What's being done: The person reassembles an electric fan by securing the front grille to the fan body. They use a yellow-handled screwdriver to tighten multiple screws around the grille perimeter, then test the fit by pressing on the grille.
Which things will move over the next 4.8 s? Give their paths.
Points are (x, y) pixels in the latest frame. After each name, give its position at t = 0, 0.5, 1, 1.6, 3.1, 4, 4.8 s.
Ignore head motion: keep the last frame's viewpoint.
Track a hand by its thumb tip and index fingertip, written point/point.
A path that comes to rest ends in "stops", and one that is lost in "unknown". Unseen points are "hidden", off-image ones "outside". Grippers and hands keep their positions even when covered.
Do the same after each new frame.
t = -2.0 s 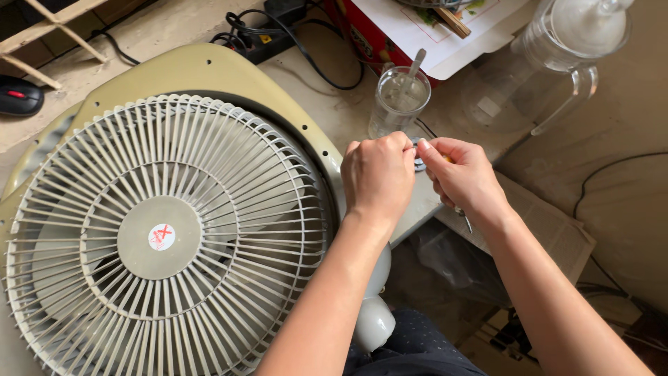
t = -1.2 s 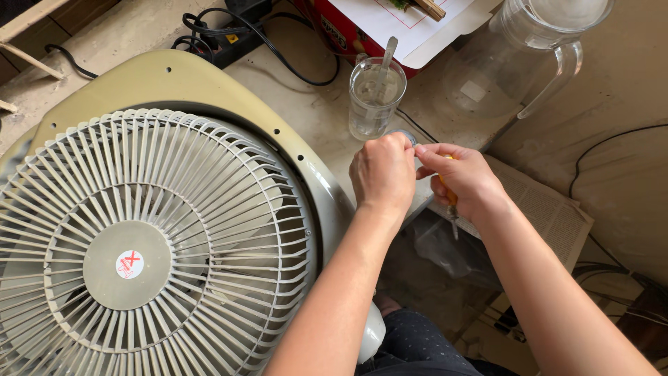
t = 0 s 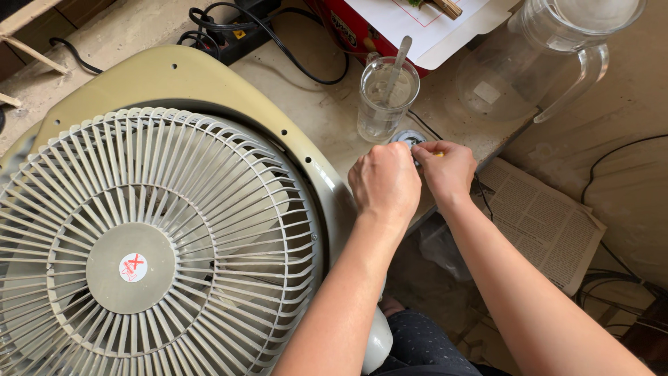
yellow-handled screwdriver: (439, 155) hidden hidden (460, 140) (379, 171) (363, 162) (368, 162)
left hand: (404, 156)/(402, 163) (409, 156)/(407, 160) (409, 155)/(406, 161) (409, 172)/(413, 146) (357, 166)/(366, 156) (368, 169)/(361, 159) (363, 171)/(357, 165)
right hand: (416, 148)/(419, 150) (412, 149)/(417, 146) (414, 147)/(418, 144) (441, 129)/(445, 118) (381, 165)/(385, 156) (371, 166)/(379, 162) (372, 162)/(375, 146)

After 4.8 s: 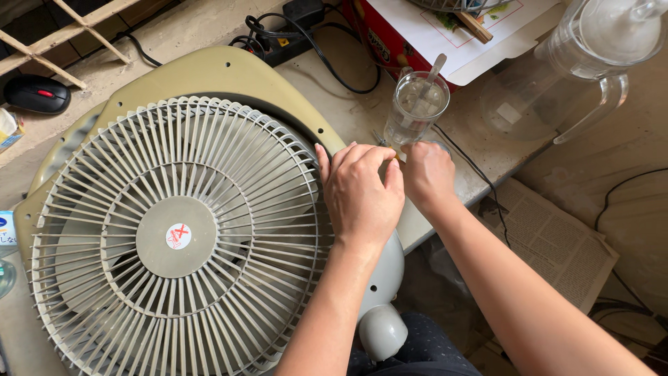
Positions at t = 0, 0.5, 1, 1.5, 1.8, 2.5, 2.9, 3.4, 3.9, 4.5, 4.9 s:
yellow-handled screwdriver: (400, 158) hidden hidden hidden hidden hidden hidden hidden (377, 180) stops
left hand: (396, 163)/(391, 158) (367, 155)/(346, 131) (217, 196)/(175, 180) (191, 235)/(134, 234) (117, 271)/(64, 285) (108, 255)/(34, 278) (217, 214)/(173, 208) (273, 180)/(253, 168) (295, 170)/(246, 156) (380, 212)/(344, 170) (380, 220)/(343, 166)
right hand: (400, 163)/(403, 149) (358, 135)/(363, 132) (315, 143)/(329, 131) (307, 129)/(323, 116) (293, 127)/(318, 116) (289, 133)/(315, 105) (291, 137)/(307, 111) (275, 123)/(295, 91) (270, 121)/(287, 93) (273, 122)/(284, 92) (277, 123)/(289, 92)

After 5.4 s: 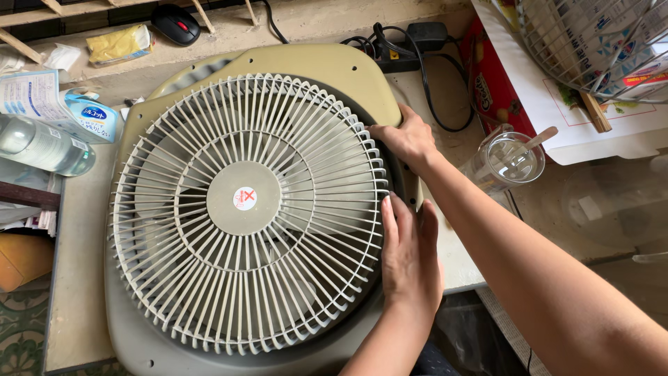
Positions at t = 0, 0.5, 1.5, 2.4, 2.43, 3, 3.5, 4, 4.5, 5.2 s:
beige and grey electric box fan: (244, 200) (244, 202) (246, 206) (251, 214) (251, 213) (253, 213) (255, 209) (262, 200) (256, 204) (262, 215)
left hand: (429, 252)/(424, 193) (427, 275)/(419, 204) (424, 307)/(417, 225) (418, 314)/(416, 237) (419, 309)/(415, 235) (417, 303)/(413, 237) (414, 283)/(414, 236) (418, 283)/(420, 232) (418, 277)/(414, 235) (431, 256)/(415, 221)
right hand: (371, 131)/(394, 106) (377, 141)/(400, 118) (382, 154)/(405, 134) (382, 162)/(406, 149) (381, 160)/(406, 149) (369, 141)/(396, 88) (368, 140)/(380, 90) (369, 135)/(379, 87) (361, 137)/(376, 90) (323, 107)/(329, 66)

